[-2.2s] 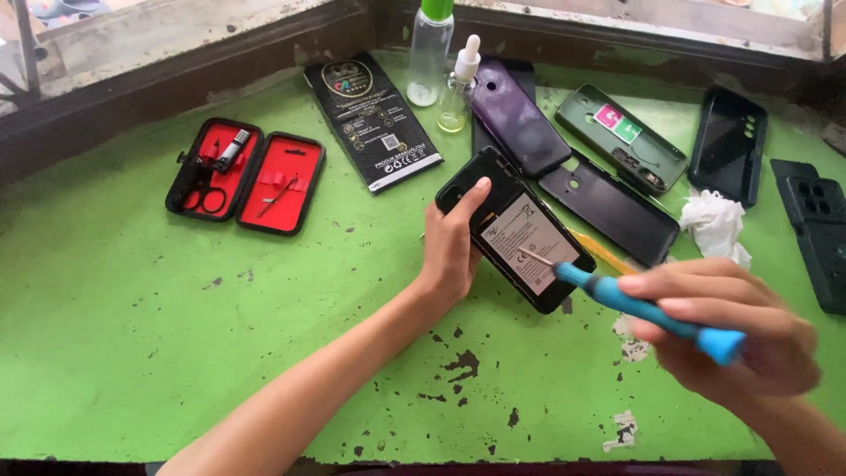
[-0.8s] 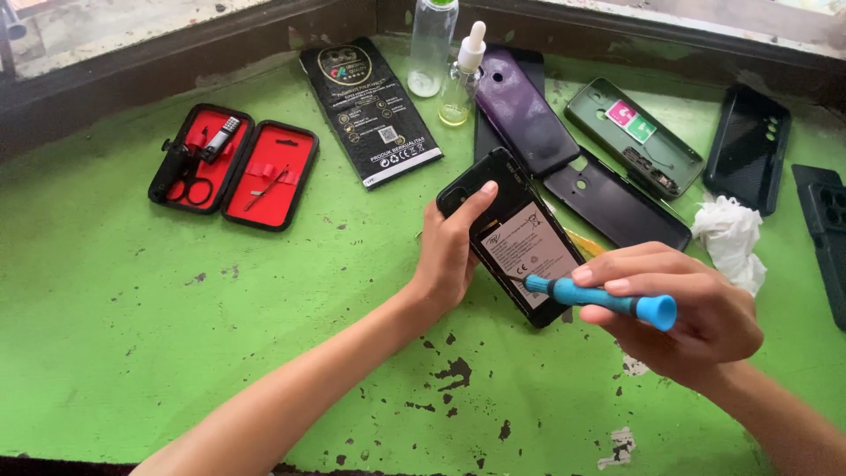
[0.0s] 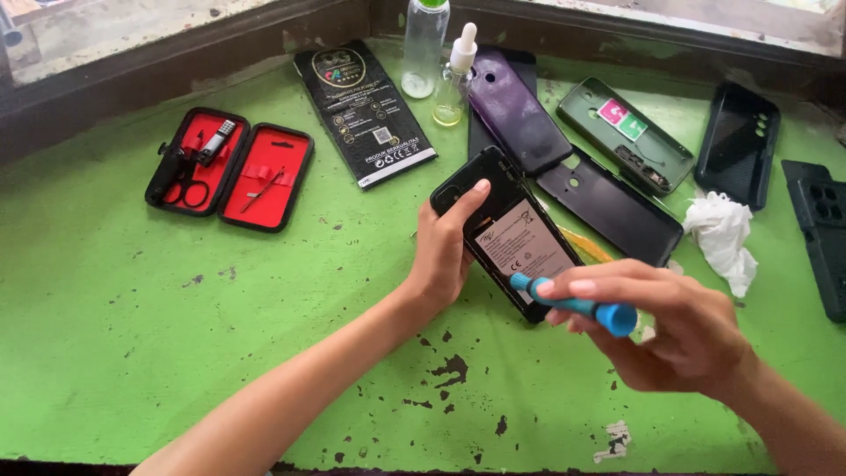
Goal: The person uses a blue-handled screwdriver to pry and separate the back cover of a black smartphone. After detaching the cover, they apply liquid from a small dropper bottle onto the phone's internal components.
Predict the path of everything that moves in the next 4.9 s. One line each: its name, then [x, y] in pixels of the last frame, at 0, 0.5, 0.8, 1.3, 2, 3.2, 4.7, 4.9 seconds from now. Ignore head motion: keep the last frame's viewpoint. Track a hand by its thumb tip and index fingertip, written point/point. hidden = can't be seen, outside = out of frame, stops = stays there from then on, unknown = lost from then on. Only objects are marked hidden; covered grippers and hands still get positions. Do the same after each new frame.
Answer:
black smartphone with exposed battery: [509, 234] [509, 234] [508, 236] [508, 232] [507, 228] [511, 232] [519, 274] [520, 276]
blue-handled screwdriver: [568, 299] [577, 296] [570, 307] [570, 300] [582, 288] [666, 286] [598, 224] [595, 223]
left hand: [490, 184]/[495, 193] [492, 185]/[496, 198] [492, 187]/[493, 190] [485, 182]/[491, 192] [482, 179]/[486, 187] [487, 183]/[485, 193] [510, 210]/[510, 225] [511, 213]/[514, 230]
right hand: [572, 326]/[580, 290] [570, 320]/[580, 295] [556, 337]/[582, 304] [569, 315]/[567, 306] [587, 307]/[570, 304] [639, 297]/[683, 270] [556, 239]/[553, 229] [554, 241]/[553, 227]

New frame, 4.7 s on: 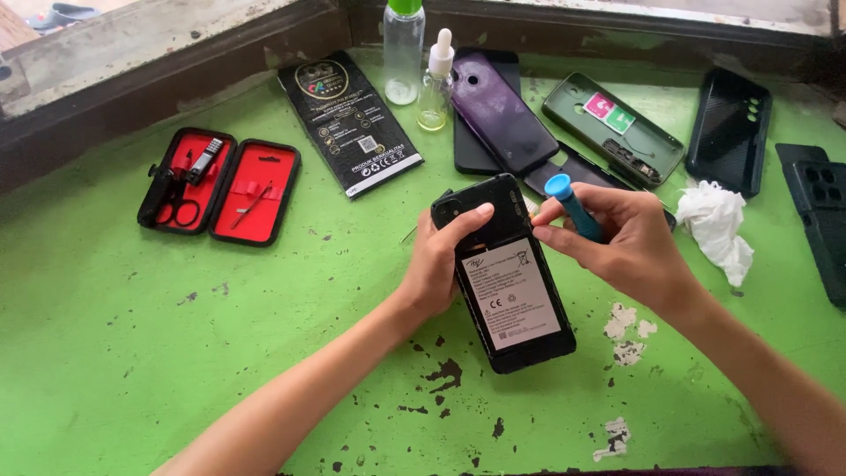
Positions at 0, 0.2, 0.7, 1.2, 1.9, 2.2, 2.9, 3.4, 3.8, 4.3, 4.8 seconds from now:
black smartphone with exposed battery: [504, 274] [504, 275] [506, 278] [505, 278] [507, 279] [507, 280] [506, 275] [504, 271] [501, 261] [497, 246] [495, 249]
blue-handled screwdriver: [580, 219] [577, 218] [580, 210] [578, 221] [581, 211] [585, 208] [587, 209] [576, 210] [621, 172] [742, 268] [718, 377]
left hand: [490, 211]/[493, 225] [492, 213]/[497, 230] [503, 214]/[502, 221] [502, 215]/[501, 223] [506, 217]/[504, 226] [505, 219]/[503, 227] [501, 215]/[500, 220] [493, 208]/[495, 216] [473, 198]/[474, 206] [459, 188]/[451, 198] [464, 195]/[451, 204]
right hand: [540, 236]/[536, 227] [538, 239]/[536, 225] [539, 232]/[542, 221] [537, 225]/[538, 217] [535, 230]/[544, 203] [532, 234]/[545, 208] [529, 220]/[553, 210] [530, 225]/[540, 214] [604, 192]/[585, 184] [749, 270]/[769, 252] [711, 406]/[836, 433]

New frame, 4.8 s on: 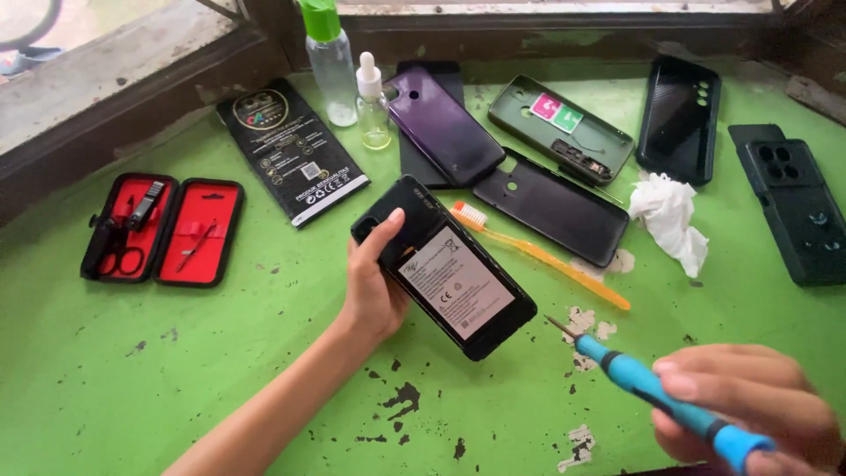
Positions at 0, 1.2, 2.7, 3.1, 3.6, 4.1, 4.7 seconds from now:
blue-handled screwdriver: [650, 389] [631, 363] [607, 353] [599, 350] [598, 340] [603, 359] [592, 352]
left hand: [403, 217]/[397, 225] [392, 211]/[382, 222] [392, 212]/[349, 244] [389, 210]/[361, 226] [389, 209]/[372, 219] [392, 210]/[383, 223] [394, 211]/[365, 226]
right hand: [653, 415]/[750, 449] [634, 407]/[715, 409] [593, 371]/[609, 364] [585, 389]/[603, 357] [593, 356]/[588, 337] [567, 388]/[633, 361] [571, 376]/[604, 343]

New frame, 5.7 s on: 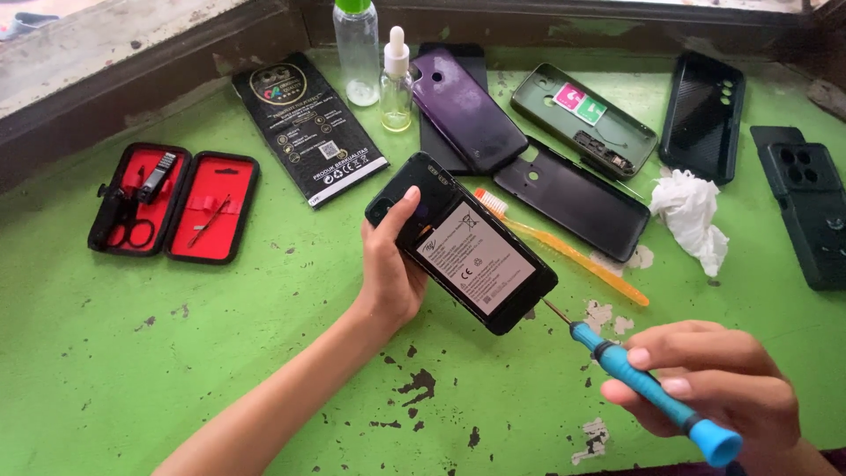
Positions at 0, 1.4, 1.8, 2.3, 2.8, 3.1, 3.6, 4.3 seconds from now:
blue-handled screwdriver: [634, 377] [614, 381] [619, 381] [634, 355] [630, 357] [622, 372] [619, 380] [616, 363]
right hand: [613, 394]/[680, 382] [585, 399]/[626, 385] [574, 401]/[650, 383] [624, 379]/[624, 339] [602, 364]/[631, 345] [575, 385]/[633, 358] [579, 404]/[603, 376] [589, 377]/[633, 358]

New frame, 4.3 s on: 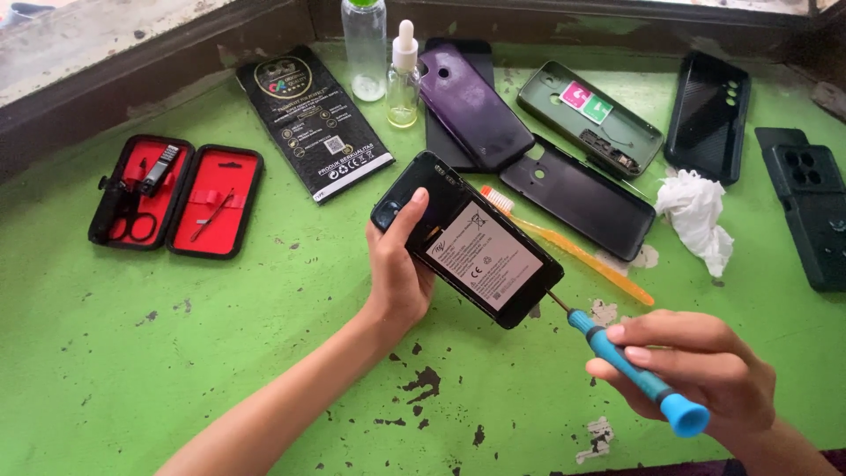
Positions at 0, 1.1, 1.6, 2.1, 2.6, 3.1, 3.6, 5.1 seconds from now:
blue-handled screwdriver: [623, 361] [634, 355] [621, 375] [635, 372] [620, 368] [613, 365] [607, 370] [619, 359]
right hand: [595, 374]/[641, 356] [625, 370]/[647, 357] [588, 411]/[646, 375] [624, 392]/[678, 379] [605, 388]/[656, 374] [595, 381]/[617, 372] [582, 407]/[631, 355] [611, 401]/[652, 362]

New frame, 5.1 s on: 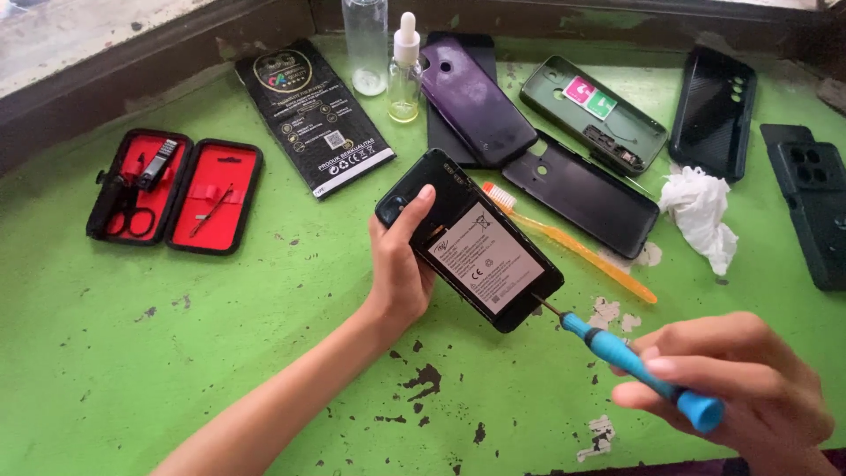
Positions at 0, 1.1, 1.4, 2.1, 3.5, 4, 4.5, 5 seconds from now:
black smartphone with exposed battery: [469, 241] [469, 237] [471, 237] [468, 237] [480, 202] [483, 192] stops
blue-handled screwdriver: [624, 358] [618, 356] [621, 353] [679, 398] [622, 288] [634, 271] [633, 275] [637, 269]
left hand: [430, 193]/[412, 197] [430, 190]/[403, 198] [431, 191]/[404, 196] [430, 190]/[411, 199] [429, 182]/[436, 184] [425, 178]/[428, 178] [425, 175]/[423, 176] [422, 175]/[420, 174]
right hand: [615, 400]/[658, 361] [601, 379]/[615, 352] [594, 369]/[610, 346] [660, 408]/[716, 397] [625, 316]/[638, 292] [623, 290]/[659, 277] [612, 299]/[658, 285] [634, 296]/[641, 271]

